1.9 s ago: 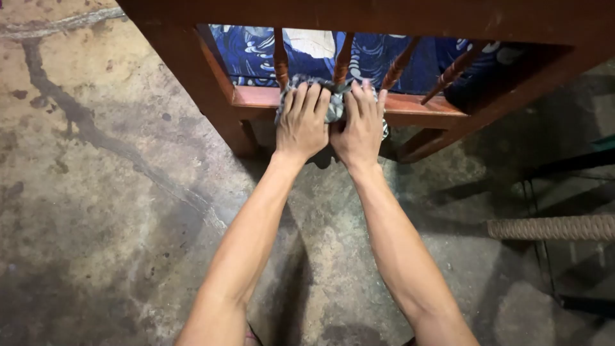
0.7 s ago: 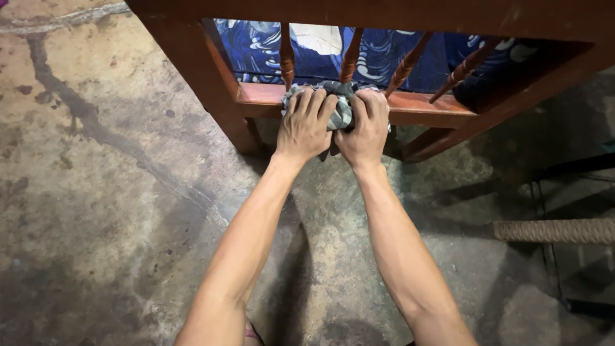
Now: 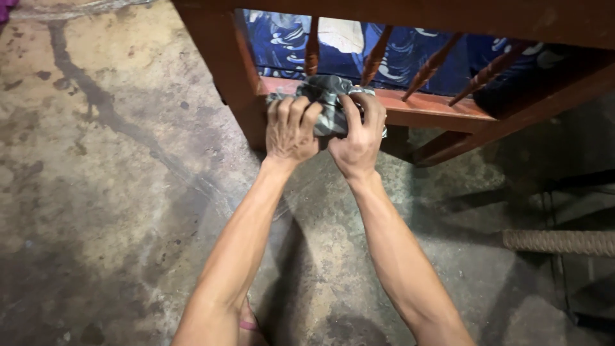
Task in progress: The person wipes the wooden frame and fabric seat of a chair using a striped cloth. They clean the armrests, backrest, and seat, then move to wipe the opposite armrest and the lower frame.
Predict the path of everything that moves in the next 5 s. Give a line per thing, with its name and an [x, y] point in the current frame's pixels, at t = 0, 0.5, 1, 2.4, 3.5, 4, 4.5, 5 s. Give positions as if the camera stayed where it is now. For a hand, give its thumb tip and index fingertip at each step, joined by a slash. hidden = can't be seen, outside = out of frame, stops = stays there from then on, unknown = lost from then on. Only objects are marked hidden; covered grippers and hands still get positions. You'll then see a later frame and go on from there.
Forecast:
grey and white striped cloth: [328, 107] [304, 93] [305, 98] [416, 116] [414, 118] [345, 114] [283, 111] [302, 107]
left hand: [322, 127]/[319, 105] [287, 102]/[288, 78] [287, 104]/[295, 82] [401, 132]/[405, 128] [402, 135]/[410, 125] [333, 129]/[336, 124] [273, 125]/[276, 116] [294, 126]/[295, 115]
right hand: [342, 130]/[344, 95] [317, 113]/[317, 84] [309, 115]/[315, 85] [423, 135]/[440, 122] [424, 135]/[444, 120] [361, 125]/[368, 114] [301, 130]/[301, 111] [314, 132]/[324, 111]

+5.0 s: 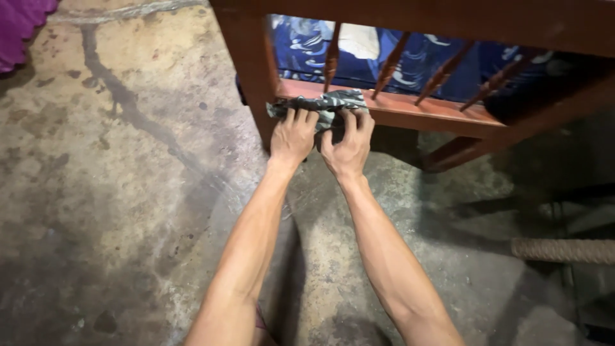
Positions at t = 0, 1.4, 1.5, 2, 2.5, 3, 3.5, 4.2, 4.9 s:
grey and white striped cloth: [320, 106] [508, 129] [512, 130] [582, 106] outside outside outside [593, 88] [590, 91]
left hand: [311, 125]/[312, 114] [485, 152]/[483, 136] [492, 155]/[486, 141] [527, 142]/[519, 141] [600, 109]/[587, 100] outside outside [543, 138]/[539, 111] [554, 146]/[551, 106]
right hand: [331, 130]/[342, 109] [517, 141]/[535, 141] [524, 142]/[538, 139] [590, 108]/outside outside outside outside outside [613, 105]/outside

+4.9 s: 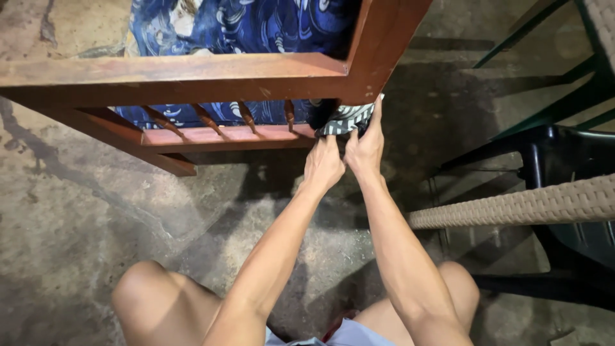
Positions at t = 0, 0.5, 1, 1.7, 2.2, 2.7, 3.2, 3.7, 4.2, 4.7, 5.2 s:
grey and white striped cloth: [347, 117] [374, 55] [391, 1] [357, 97] [340, 126] [343, 145] [343, 157] [339, 160] [339, 157] [337, 163] [339, 162]
left hand: [344, 156]/[333, 128] [357, 108]/[347, 70] [357, 67]/[362, 31] [341, 133]/[342, 109] [316, 141]/[308, 125] [316, 148]/[313, 131] [313, 147]/[314, 133] [318, 146]/[315, 133] stops
right hand: [357, 127]/[381, 94] [381, 65]/[431, 12] [401, 16]/outside [365, 106]/[391, 68] [350, 131]/[379, 99] [343, 146]/[344, 141] [349, 154]/[338, 150] [345, 158]/[333, 151] [347, 151]/[335, 142] [338, 150]/[324, 144] [342, 154]/[329, 145]

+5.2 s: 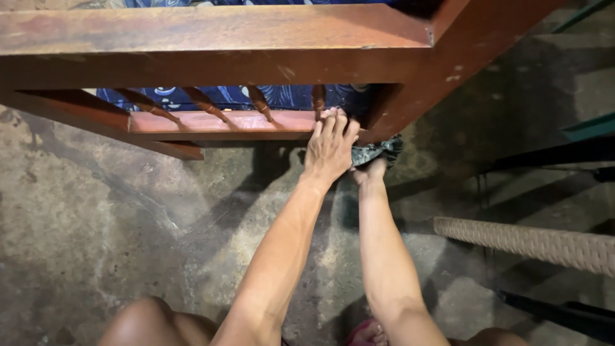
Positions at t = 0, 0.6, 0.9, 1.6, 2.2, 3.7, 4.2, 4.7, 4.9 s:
grey and white striped cloth: [376, 152] [381, 146] [396, 135] [415, 123] [440, 100] [538, 23] [446, 107] [414, 126] [418, 129]
left hand: [356, 137]/[354, 118] [356, 136]/[355, 118] [346, 140]/[353, 120] [352, 134]/[353, 121] [371, 145]/[362, 120] [359, 139]/[361, 123] [359, 143]/[366, 122] [357, 139]/[355, 126] [353, 140]/[357, 127]
right hand: [380, 141]/[365, 130] [388, 136]/[374, 123] [416, 131]/[402, 114] [426, 128]/[412, 115] [466, 107]/[442, 87] [539, 31]/[547, 6] [415, 111]/[428, 108] [401, 128]/[408, 121] [403, 131]/[406, 123]

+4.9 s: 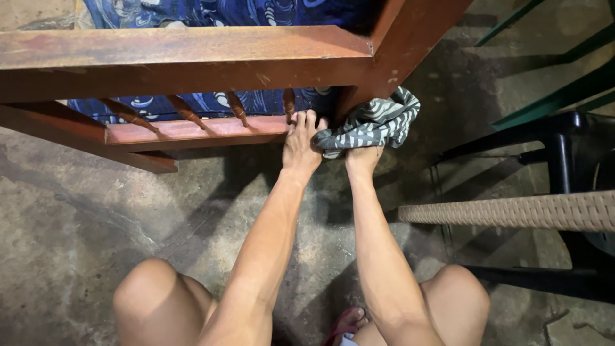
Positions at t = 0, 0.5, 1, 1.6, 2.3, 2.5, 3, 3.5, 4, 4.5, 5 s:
grey and white striped cloth: [373, 123] [385, 95] outside hidden hidden hidden hidden hidden hidden outside outside
left hand: [319, 136]/[321, 124] [315, 142]/[315, 114] [389, 132]/[372, 75] unknown
right hand: [361, 126]/[363, 119] [361, 107]/[382, 94] [522, 4]/outside unknown

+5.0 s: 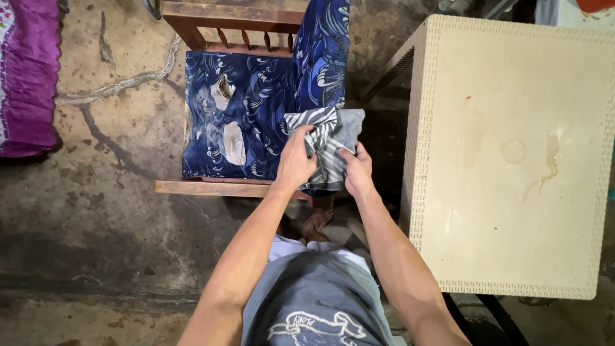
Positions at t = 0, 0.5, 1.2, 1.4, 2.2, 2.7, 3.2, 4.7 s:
grey and white striped cloth: [324, 142] [324, 138] [311, 145] [309, 135] [325, 91] [310, 143] [325, 97] [313, 163]
left hand: [315, 153]/[309, 127] [314, 137]/[305, 141] [309, 146]/[299, 134] [311, 136]/[301, 127] [320, 111]/[323, 79] [310, 174]/[317, 142] [327, 112]/[324, 86] [314, 193]/[323, 165]
right hand: [340, 148]/[342, 140] [339, 152]/[339, 145] [344, 125]/[343, 123] [337, 120]/[345, 114] [344, 121]/[342, 117] [345, 123]/[343, 119] [348, 125]/[346, 122] [346, 124]/[340, 120]

